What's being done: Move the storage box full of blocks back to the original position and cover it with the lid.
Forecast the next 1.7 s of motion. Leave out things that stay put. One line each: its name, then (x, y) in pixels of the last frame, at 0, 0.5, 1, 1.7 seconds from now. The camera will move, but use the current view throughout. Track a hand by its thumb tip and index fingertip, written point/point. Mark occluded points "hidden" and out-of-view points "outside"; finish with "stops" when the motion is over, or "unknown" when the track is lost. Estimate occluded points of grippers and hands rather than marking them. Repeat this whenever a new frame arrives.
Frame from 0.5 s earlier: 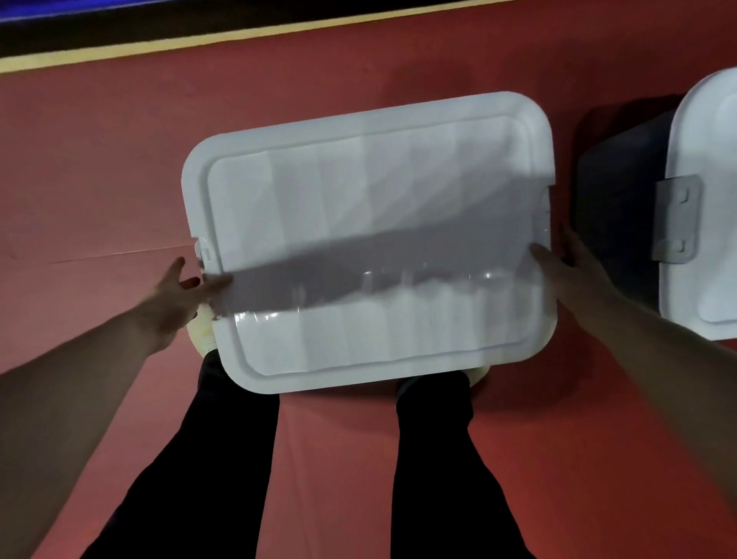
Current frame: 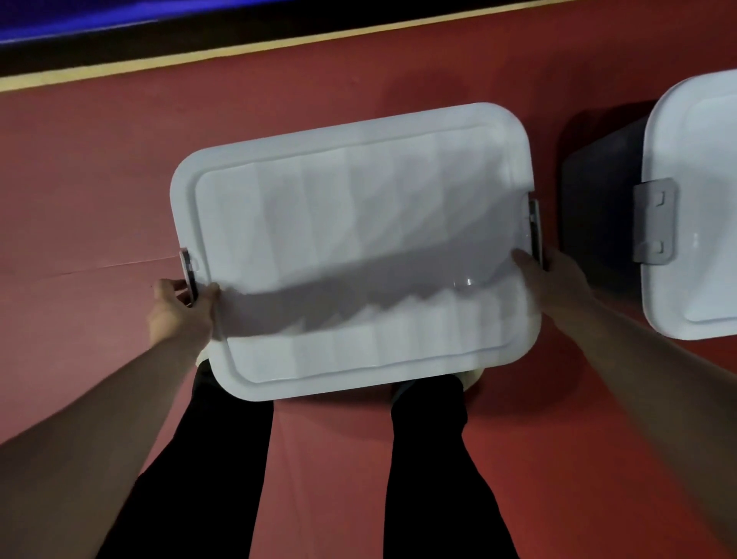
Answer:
white storage box with lid: (357, 251) (357, 254) (347, 259) (368, 280)
left hand: (211, 282)/(188, 287) (210, 291)/(194, 290) (212, 285)/(204, 280) (245, 278)/(206, 262)
right hand: (517, 249)/(519, 251) (519, 248)/(525, 251) (509, 242)/(507, 233) (507, 260)/(505, 275)

